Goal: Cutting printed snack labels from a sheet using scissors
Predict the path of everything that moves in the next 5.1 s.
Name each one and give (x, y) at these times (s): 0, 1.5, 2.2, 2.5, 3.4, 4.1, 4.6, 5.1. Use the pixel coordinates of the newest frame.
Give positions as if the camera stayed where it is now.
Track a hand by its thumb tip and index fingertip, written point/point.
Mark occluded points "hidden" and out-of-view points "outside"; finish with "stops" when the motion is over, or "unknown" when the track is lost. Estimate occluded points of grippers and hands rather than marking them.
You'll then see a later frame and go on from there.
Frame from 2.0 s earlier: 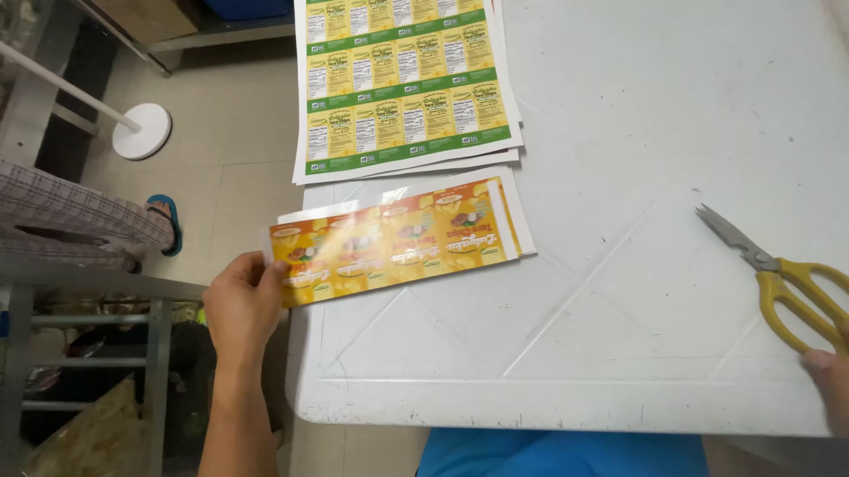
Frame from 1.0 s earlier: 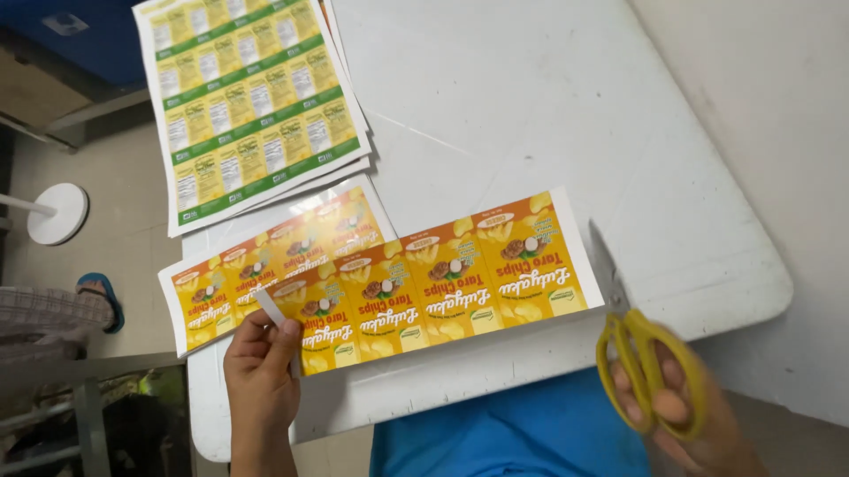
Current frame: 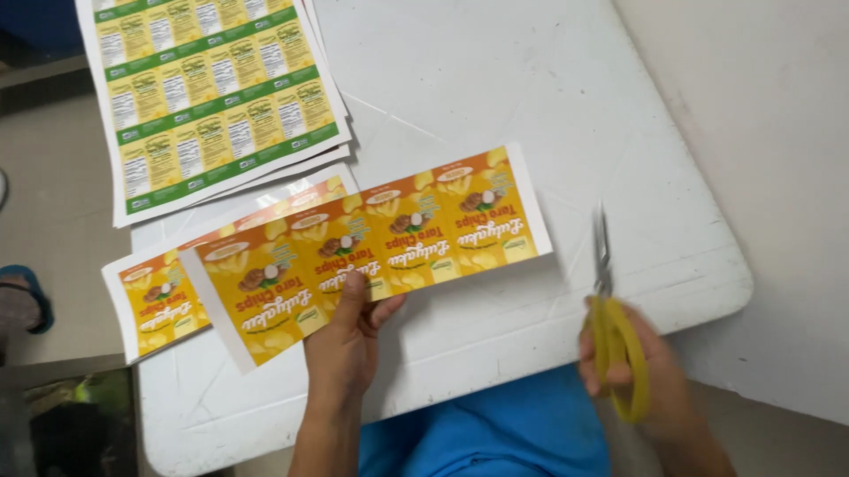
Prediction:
yellow-handled scissors: (606, 307) (582, 333) (589, 353) (589, 367) stops
orange taro chips label strip: (371, 249) (392, 263) (414, 277) (420, 289) (413, 295) stops
left hand: (359, 274)/(328, 252) (374, 292)/(342, 263) (462, 299)/(435, 269) (465, 307)/(452, 278) (465, 312)/(461, 298) stops
right hand: (608, 346)/(585, 305) (614, 411)/(556, 311) (608, 426)/(563, 329) (611, 430)/(563, 345) stops

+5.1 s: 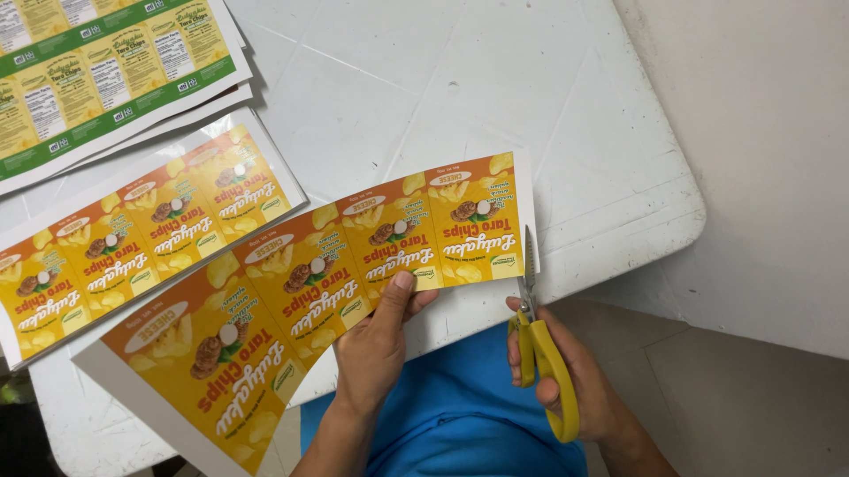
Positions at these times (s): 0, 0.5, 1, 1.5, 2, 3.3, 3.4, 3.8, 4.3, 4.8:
yellow-handled scissors: (531, 322) (530, 322) (528, 318) (528, 316) (530, 320) (548, 321) (548, 321) (545, 319) (549, 323) (555, 319)
orange taro chips label strip: (345, 262) (345, 262) (348, 262) (347, 262) (351, 261) (366, 278) (368, 278) (366, 281) (367, 285) (368, 290)
left hand: (404, 274)/(398, 255) (405, 274)/(389, 248) (405, 275)/(388, 246) (405, 273)/(391, 245) (407, 277)/(394, 249) (420, 295)/(419, 279) (419, 294)/(415, 273) (418, 299)/(424, 285) (420, 302)/(419, 284) (423, 309)/(435, 302)
right hand: (550, 390)/(507, 301) (547, 388)/(508, 301) (537, 377)/(511, 302) (524, 369)/(513, 302) (533, 375)/(514, 301) (549, 369)/(523, 347) (551, 372)/(524, 350) (546, 367)/(523, 355) (547, 363)/(517, 341) (551, 354)/(519, 326)

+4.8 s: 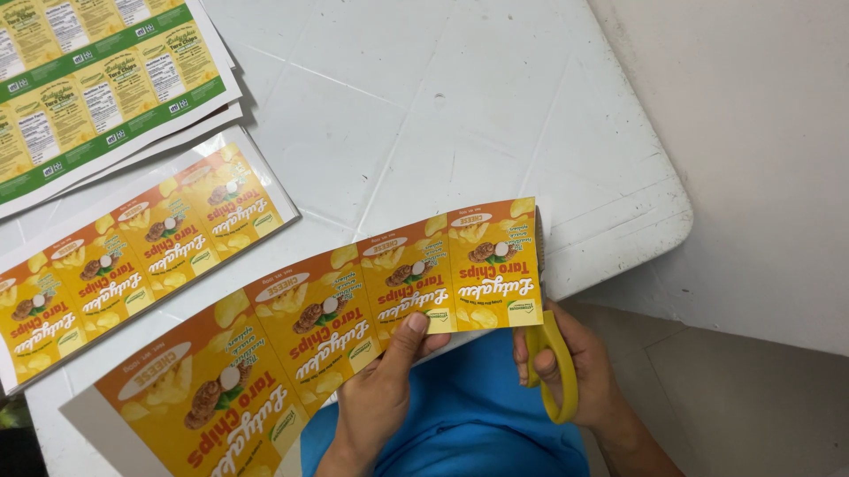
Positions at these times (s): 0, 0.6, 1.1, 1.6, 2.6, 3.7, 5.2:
yellow-handled scissors: (547, 325) (546, 314) (562, 257) (555, 309) (516, 333) stops
orange taro chips label strip: (361, 302) (361, 302) (338, 285) (328, 284) (344, 293) (338, 299) (340, 302)
left hand: (416, 319)/(429, 311) (415, 318)/(417, 296) (400, 302)/(385, 278) (391, 299)/(362, 267) (403, 315)/(396, 292) (400, 320)/(396, 299) (399, 323)/(417, 318)
right hand: (542, 360)/(512, 332) (541, 346)/(508, 317) (605, 283)/(517, 259) (583, 357)/(519, 294) (527, 367)/(493, 356) (526, 367)/(500, 360) (526, 364)/(504, 365)

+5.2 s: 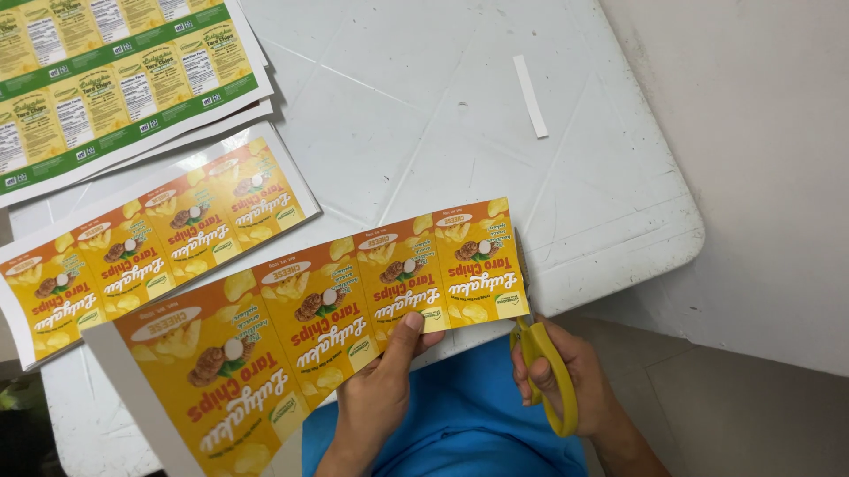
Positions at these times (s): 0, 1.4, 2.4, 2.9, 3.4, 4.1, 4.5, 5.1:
yellow-handled scissors: (532, 331) (540, 333) (546, 333) (549, 331) (544, 314) (588, 291) (594, 282) (583, 305)
orange taro chips label strip: (356, 297) (363, 300) (373, 304) (375, 308) (372, 308) (364, 303) (362, 298) (372, 274)
left hand: (412, 321)/(429, 318) (419, 324)/(417, 302) (425, 328)/(422, 302) (426, 333)/(421, 305) (423, 332)/(421, 309) (424, 328)/(410, 302) (396, 331)/(375, 296) (385, 310)/(385, 290)
right hand: (539, 367)/(515, 368) (539, 363)/(505, 338) (541, 360)/(508, 337) (541, 359)/(507, 328) (544, 353)/(520, 336) (536, 334)/(549, 283) (541, 324)/(556, 275) (579, 338)/(552, 293)

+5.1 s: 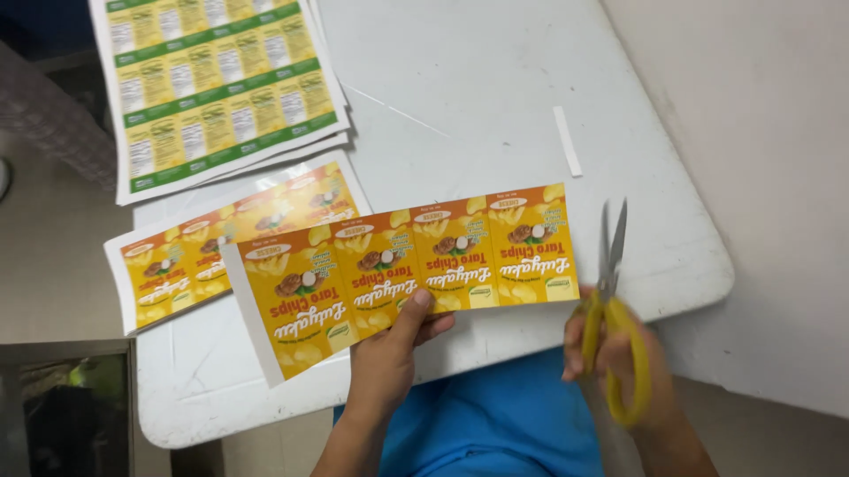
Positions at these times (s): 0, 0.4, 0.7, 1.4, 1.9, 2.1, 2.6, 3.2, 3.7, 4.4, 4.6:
yellow-handled scissors: (605, 305) (520, 377) (517, 344) (523, 343) (522, 342) (521, 342) (522, 343) (523, 343) (523, 341) (530, 339) (529, 338)
orange taro chips label strip: (411, 265) (413, 261) (423, 261) (429, 268) (429, 268) (430, 267) (428, 268) (427, 267) (427, 265) (437, 286) (436, 286)
left hand: (422, 296)/(421, 282) (426, 288)/(423, 273) (434, 289)/(438, 276) (441, 295)/(449, 291) (441, 296)/(450, 294) (441, 295)/(454, 296) (442, 296)/(448, 288) (440, 296)/(443, 283) (440, 296)/(444, 284) (450, 315)/(456, 301) (449, 314)/(456, 301)
right hand: (601, 333)/(576, 296) (531, 421)/(491, 363) (521, 380)/(489, 327) (531, 381)/(498, 324) (529, 379)/(497, 324) (527, 378)/(497, 327) (521, 376)/(498, 330) (519, 377)/(500, 330) (518, 380)/(500, 330) (529, 372)/(513, 377) (527, 373)/(514, 379)

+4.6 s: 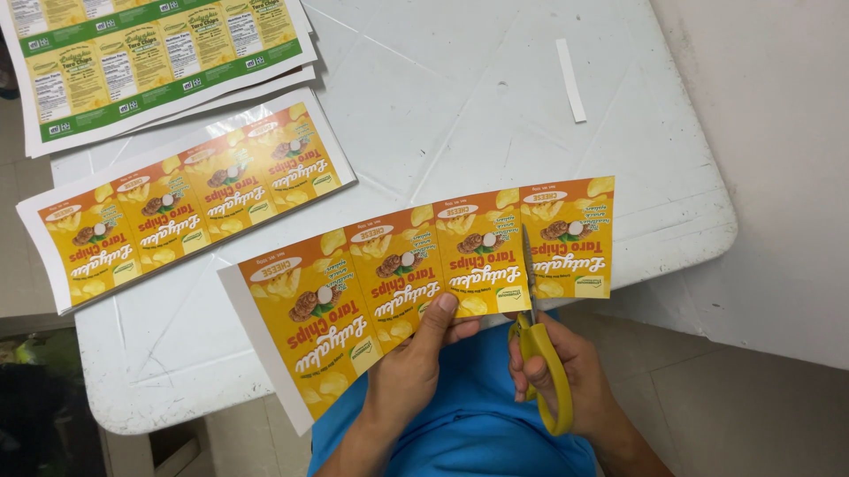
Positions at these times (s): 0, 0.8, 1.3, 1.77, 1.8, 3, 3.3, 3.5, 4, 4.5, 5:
yellow-handled scissors: (533, 325) (543, 328) (543, 328) (542, 327) (542, 327) (529, 299) (560, 295) (588, 276) (512, 349) (507, 334) (505, 334)
orange taro chips label strip: (432, 268) (440, 279) (441, 278) (438, 278) (438, 278) (386, 274) (402, 301) (428, 285) (417, 206) (437, 232) (436, 235)
single taro chips label: (568, 238) (583, 252) (586, 248) (582, 245) (582, 245) (568, 222) (568, 222) (568, 222) (568, 222) hidden hidden
left hand: (447, 298)/(453, 283) (453, 308)/(459, 296) (452, 308)/(469, 305) (454, 307)/(462, 294) (453, 307)/(465, 299) (439, 297)/(441, 284) (448, 329)/(448, 312) (413, 310)/(434, 318) (419, 243)/(413, 224) (438, 267)/(449, 261) (438, 272)/(446, 262)
right hand: (533, 363)/(514, 366) (541, 362)/(515, 355) (537, 359)/(516, 357) (534, 360)/(515, 356) (533, 360)/(515, 356) (547, 315)/(513, 343) (510, 333)/(522, 289) (537, 316)/(547, 275) (527, 395)/(477, 332) (517, 372)/(471, 315) (514, 371)/(470, 312)

